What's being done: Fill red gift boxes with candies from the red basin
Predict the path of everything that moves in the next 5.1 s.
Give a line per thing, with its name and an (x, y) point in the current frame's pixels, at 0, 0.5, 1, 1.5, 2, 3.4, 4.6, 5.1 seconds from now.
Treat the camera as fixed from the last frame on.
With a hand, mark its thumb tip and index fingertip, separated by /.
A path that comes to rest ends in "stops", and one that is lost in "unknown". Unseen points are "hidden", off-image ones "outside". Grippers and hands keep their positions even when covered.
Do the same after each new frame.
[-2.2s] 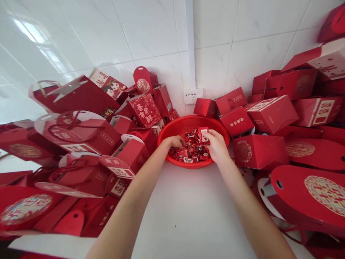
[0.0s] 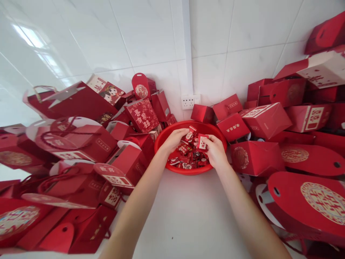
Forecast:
red and white wrapped candy: (191, 134) (195, 139) (191, 143) (189, 138) (189, 139) hidden hidden hidden
left hand: (191, 130)/(192, 134) (198, 137)/(199, 139) (195, 145)/(195, 140) (193, 139)/(192, 135) (193, 141)/(192, 136) (182, 162)/(183, 162) (182, 141)/(180, 140) (184, 164)/(188, 155)
right hand: (201, 136)/(203, 136) (201, 136)/(203, 135) (195, 138)/(198, 136) (192, 141)/(196, 137) (193, 142)/(196, 137) stops

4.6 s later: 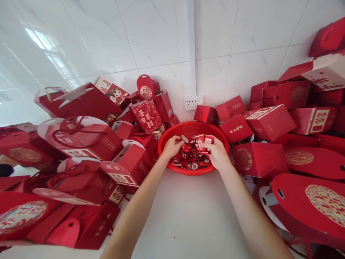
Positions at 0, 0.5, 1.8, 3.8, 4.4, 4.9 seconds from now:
small red gift box with rounded flaps: (259, 160) (259, 160) (259, 160) (210, 123) (187, 204) (187, 199)
left hand: (185, 142)/(183, 141) (186, 165)/(190, 156) (189, 154)/(191, 152) (187, 115)/(201, 116) (175, 185)/(176, 197) (181, 166)/(181, 163)

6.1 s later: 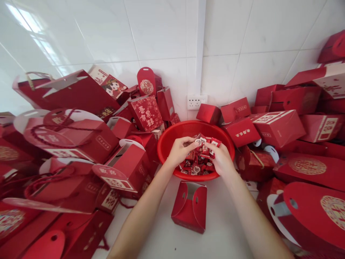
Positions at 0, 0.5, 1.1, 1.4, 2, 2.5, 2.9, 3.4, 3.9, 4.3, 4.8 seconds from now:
left hand: (202, 144)/(200, 143) (203, 145)/(200, 141) (198, 139)/(200, 144) (205, 150)/(202, 140) (201, 149)/(201, 138) (203, 149)/(203, 142) (206, 171)/(211, 173) (190, 159)/(188, 158) (193, 156)/(199, 157) (198, 169)/(203, 165) (200, 172)/(204, 167)
right hand: (204, 143)/(204, 139) (202, 142)/(202, 138) (207, 140)/(208, 136) (205, 141)/(206, 137) (204, 141)/(205, 138) (212, 138)/(216, 135) (214, 136)/(218, 136) (216, 137)/(220, 134) (215, 138)/(218, 135) stops

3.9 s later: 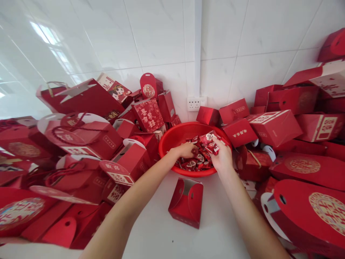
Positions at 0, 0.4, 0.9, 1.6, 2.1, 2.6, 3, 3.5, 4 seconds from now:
bunch of red wrapped candies: (211, 143) (209, 144) (209, 144) (210, 144) (212, 144) (212, 144) (211, 143) (211, 143) (203, 144)
small red wrapped candy: hidden hidden hidden hidden hidden hidden hidden (190, 140) (181, 139)
left hand: (192, 156)/(198, 156) (197, 168)/(202, 164) (198, 171)/(203, 166) (199, 160)/(201, 165) (191, 148)/(193, 151) (187, 151)/(195, 150) (188, 157)/(192, 153) (196, 141)/(190, 139) (186, 140)/(182, 137)
right hand: (212, 137)/(215, 135) (210, 137)/(214, 135) (210, 138)/(214, 136) (209, 137)/(213, 136) (213, 138)/(217, 136) (213, 137)/(217, 136) (213, 138)/(216, 136) (207, 137)/(209, 135) (196, 138)/(197, 134)

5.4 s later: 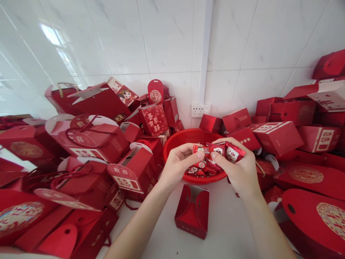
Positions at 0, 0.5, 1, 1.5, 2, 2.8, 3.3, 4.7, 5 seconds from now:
bunch of red wrapped candies: (224, 154) (225, 155) (224, 156) (224, 157) (224, 156) (219, 154) (216, 156) (220, 184) (210, 221)
left hand: (205, 152)/(205, 151) (205, 152)/(205, 150) (202, 149)/(205, 150) (202, 148)/(195, 145) (202, 148)/(206, 148) (200, 153)/(201, 159) (204, 157)/(203, 147) (193, 209)/(198, 211) (190, 200)/(189, 208)
right hand: (212, 152)/(213, 147) (214, 151)/(215, 147) (212, 153)/(214, 148) (209, 153)/(212, 148) (212, 152)/(214, 147) (207, 149)/(207, 147) (206, 149)/(207, 148) (208, 180)/(207, 177) (204, 221)/(196, 227)

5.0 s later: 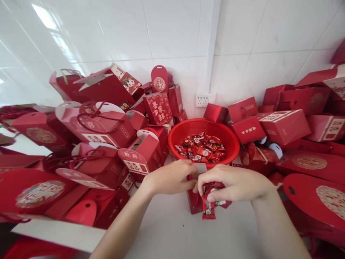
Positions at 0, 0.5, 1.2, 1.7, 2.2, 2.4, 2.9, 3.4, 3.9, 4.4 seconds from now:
small red gift box with rounded flaps: (198, 190) (199, 190) (201, 190) (201, 189) (201, 199) stops
bunch of red wrapped candies: (215, 198) (213, 198) (227, 184) (227, 181) (211, 185) (214, 181) (207, 170) (204, 173) (207, 162) (197, 196)
right hand: (209, 197)/(202, 202) (213, 193)/(210, 200) (219, 181)/(220, 183) (218, 177)/(219, 178) (205, 186)/(204, 184) (205, 183)/(208, 180) (197, 180)/(201, 174) (191, 172)/(199, 176) (200, 167)/(203, 166) (205, 173)/(204, 172)

